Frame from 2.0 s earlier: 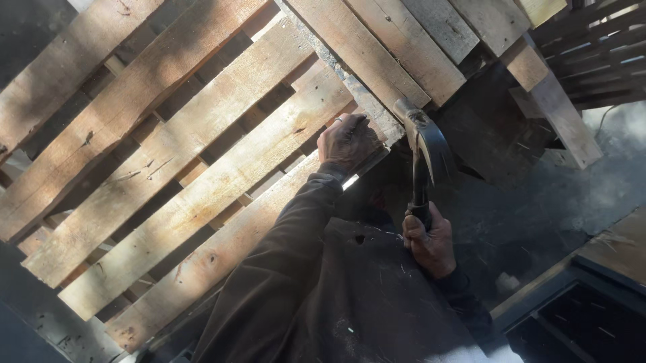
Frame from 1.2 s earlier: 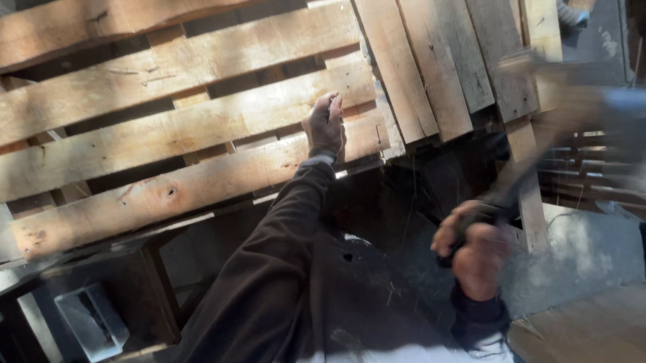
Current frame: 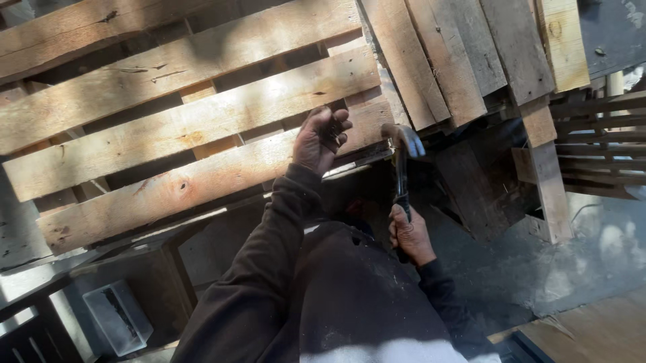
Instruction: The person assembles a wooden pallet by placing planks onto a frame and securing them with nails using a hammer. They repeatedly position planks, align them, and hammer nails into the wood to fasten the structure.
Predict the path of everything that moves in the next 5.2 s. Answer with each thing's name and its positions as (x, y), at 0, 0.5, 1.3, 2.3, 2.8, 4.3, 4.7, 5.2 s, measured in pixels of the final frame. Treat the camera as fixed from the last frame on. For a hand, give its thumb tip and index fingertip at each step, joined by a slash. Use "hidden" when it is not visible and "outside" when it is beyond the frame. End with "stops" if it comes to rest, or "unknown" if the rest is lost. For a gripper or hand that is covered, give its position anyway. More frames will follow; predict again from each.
claw hammer with black handle: (401, 176) (394, 177) (437, 181) (387, 178) (398, 72) (46, 16) outside outside
handful of nails: (331, 126) (340, 125) hidden hidden hidden outside outside outside
left hand: (326, 115)/(327, 114) (360, 123)/(360, 120) (332, 102)/(331, 100) (342, 117)/(341, 111) (310, 88)/(310, 87) outside outside outside
right hand: (398, 209)/(393, 210) (388, 213)/(386, 223) (395, 214)/(394, 215) (392, 218)/(388, 226) (364, 115)/(367, 129) (59, 55)/(86, 68) outside/(19, 38) outside/(8, 24)

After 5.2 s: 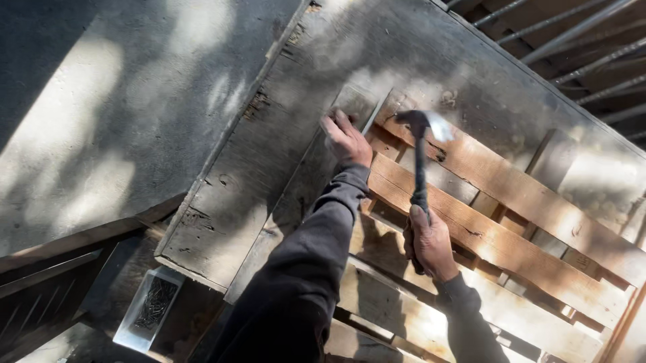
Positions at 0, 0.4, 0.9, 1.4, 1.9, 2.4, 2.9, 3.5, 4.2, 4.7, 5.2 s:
claw hammer with black handle: (420, 169) (584, 262) (613, 297) (460, 217) (421, 168) (454, 186) (477, 177) (636, 289) (473, 169) (508, 161) (506, 151)
handful of nails: (351, 121) (343, 121) (334, 121) (338, 120) (357, 117) (390, 123) (380, 117) (344, 117) (344, 112) (343, 116) (349, 117)
left hand: (342, 109)/(340, 109) (337, 110)/(338, 112) (340, 114)/(333, 113) (345, 113)/(345, 116) (376, 110)/(375, 117) (408, 119)/(408, 109) (391, 114)/(388, 116) (352, 109)/(350, 117) (355, 112)/(346, 105) (352, 114)/(344, 114) (357, 113)/(345, 114)
right hand: (432, 210)/(423, 220) (513, 238)/(482, 230) (493, 239)/(472, 235) (453, 221)/(450, 201) (421, 223)/(416, 226) (437, 228)/(434, 232) (474, 231)/(454, 229) (620, 280)/(582, 257) (469, 206)/(455, 215) (485, 206)/(472, 209) (470, 199)/(463, 201)

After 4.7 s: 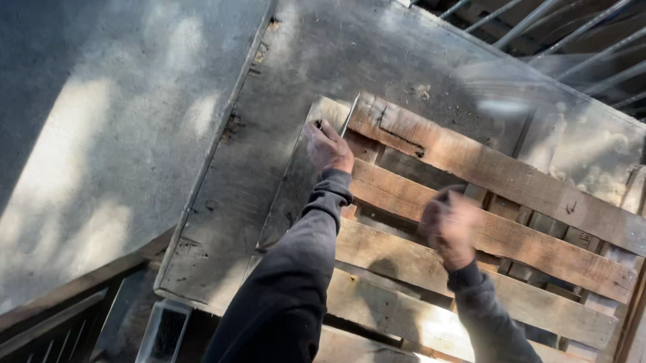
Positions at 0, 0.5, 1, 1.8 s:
claw hammer with black handle: (474, 151) (469, 142) (425, 148) (421, 256)
handful of nails: (318, 125) (323, 125) (315, 139) (301, 165)
left hand: (326, 121)/(319, 122) (330, 121)/(320, 122) (326, 124)/(316, 125) (299, 149)/(301, 159)
right hand: (458, 199)/(448, 203) (441, 194)/(437, 196) (433, 213)/(427, 218) (412, 296)/(413, 294)

